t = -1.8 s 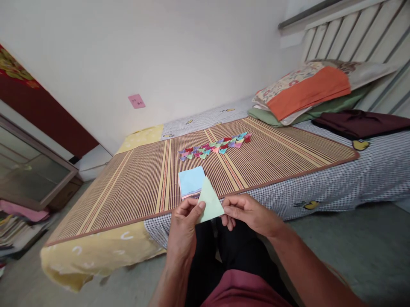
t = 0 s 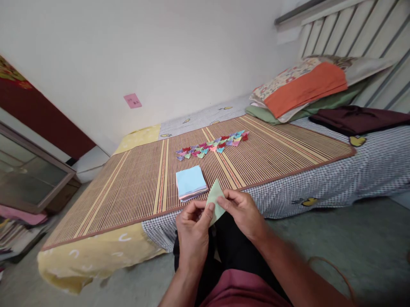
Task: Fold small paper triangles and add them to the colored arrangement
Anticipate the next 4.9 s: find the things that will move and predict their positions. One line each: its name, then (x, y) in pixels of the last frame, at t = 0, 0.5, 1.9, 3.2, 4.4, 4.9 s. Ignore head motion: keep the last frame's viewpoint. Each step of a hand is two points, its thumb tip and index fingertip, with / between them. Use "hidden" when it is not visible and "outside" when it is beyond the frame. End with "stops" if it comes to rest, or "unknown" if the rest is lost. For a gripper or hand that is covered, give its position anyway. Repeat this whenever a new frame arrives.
light green folded paper: (216, 201) (222, 205) (215, 204) (196, 194) (178, 170) (193, 191)
left hand: (214, 204)/(213, 208) (222, 205)/(218, 214) (214, 204)/(207, 212) (193, 192)/(191, 198) (187, 173)/(191, 170) (195, 188)/(201, 190)
right hand: (215, 198)/(219, 207) (221, 189)/(224, 198) (221, 204)/(229, 211) (199, 189)/(201, 195) (192, 169)/(180, 166) (194, 188)/(188, 192)

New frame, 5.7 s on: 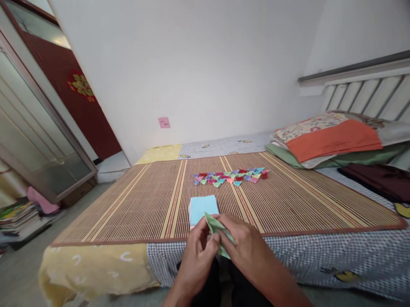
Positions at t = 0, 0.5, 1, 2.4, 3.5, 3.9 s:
light green folded paper: (218, 232) (217, 235) (215, 237) (220, 238) (235, 248) (237, 247)
left hand: (221, 232)/(224, 216) (224, 236)/(225, 216) (216, 236)/(221, 218) (217, 230)/(211, 218) (221, 232)/(222, 246) (225, 234)/(226, 245)
right hand: (220, 230)/(209, 227) (227, 229)/(222, 234) (227, 236)/(219, 243) (231, 233)/(234, 241) (236, 232)/(236, 240) (234, 230)/(238, 239)

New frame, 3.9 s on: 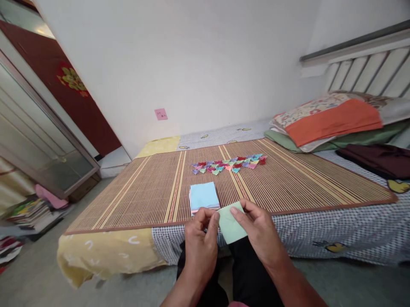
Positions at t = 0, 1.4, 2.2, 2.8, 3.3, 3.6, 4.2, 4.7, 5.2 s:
light green folded paper: (231, 223) (229, 230) (225, 222) (230, 227) (230, 227) (229, 228) (230, 232) (231, 234) (228, 225)
left hand: (220, 213)/(221, 222) (221, 214)/(219, 226) (214, 214)/(215, 216) (223, 213)/(223, 211) (223, 213)/(224, 215) (224, 214)/(222, 220) (227, 215)/(224, 218) (228, 214)/(224, 221) (221, 206)/(215, 226)

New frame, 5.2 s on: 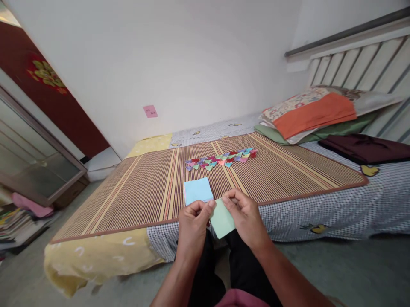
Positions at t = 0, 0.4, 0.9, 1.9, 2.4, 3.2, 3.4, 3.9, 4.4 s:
light green folded paper: (222, 217) (223, 212) (225, 208) (217, 214) (214, 217) (211, 213) (209, 214) (210, 218) (211, 220)
left hand: (215, 200)/(209, 220) (225, 205)/(226, 222) (230, 212)/(228, 229) (215, 208)/(214, 203) (214, 207)/(212, 204) (210, 206)/(210, 204) (207, 203)/(210, 204) (210, 205)/(213, 206) (213, 206)/(215, 208)
right hand: (223, 197)/(225, 207) (227, 194)/(227, 203) (231, 192)/(229, 199) (223, 199)/(226, 208) (222, 202)/(227, 212) (225, 199)/(222, 198) (224, 210)/(217, 210) (222, 223)/(216, 224) (221, 225)/(216, 224)

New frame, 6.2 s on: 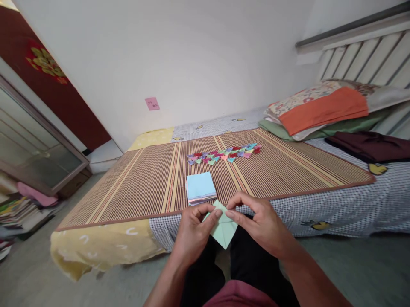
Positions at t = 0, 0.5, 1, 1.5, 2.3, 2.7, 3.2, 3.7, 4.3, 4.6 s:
light green folded paper: (222, 224) (221, 224) (218, 219) (220, 213) (218, 217) (218, 218) (217, 221) (217, 223) stops
left hand: (223, 210)/(223, 219) (221, 208)/(222, 219) (217, 207)/(217, 213) (222, 214)/(220, 207) (215, 202)/(214, 204) (216, 204)/(215, 209) (215, 204)/(212, 209) (215, 204)/(212, 210) (215, 206)/(211, 212) (218, 206)/(209, 205)
right hand: (227, 209)/(228, 212) (225, 211)/(231, 216) (222, 206)/(228, 217) (226, 202)/(232, 212) (225, 206)/(233, 216) (224, 207)/(230, 218) (222, 207)/(230, 218) (222, 209)/(229, 218) (217, 207)/(218, 210) (218, 204)/(219, 212)

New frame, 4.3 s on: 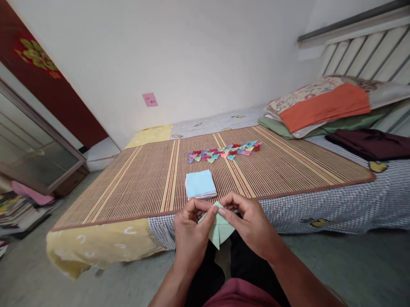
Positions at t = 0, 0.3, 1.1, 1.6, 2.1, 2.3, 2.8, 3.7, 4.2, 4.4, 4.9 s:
light green folded paper: (218, 225) (221, 226) (224, 224) (227, 220) (229, 229) (225, 220) (224, 218) (223, 224) (225, 223) (230, 227) (226, 213)
left hand: (217, 206)/(212, 212) (220, 207)/(210, 205) (226, 219)/(220, 228) (218, 215)/(218, 231) (231, 220)/(218, 225) (224, 215)/(214, 220) (223, 211)/(216, 213) (222, 215)/(214, 218) (223, 214)/(218, 217) (230, 220)/(220, 224) (217, 206)/(219, 219)
right hand: (219, 208)/(220, 211) (220, 204)/(221, 213) (225, 200)/(227, 209) (227, 196)/(229, 206) (220, 212)/(221, 214) (221, 214)/(226, 214) (224, 206)/(227, 210) (228, 204)/(234, 215) (225, 209)/(233, 221) (231, 205)/(239, 220) (243, 189)/(234, 198)

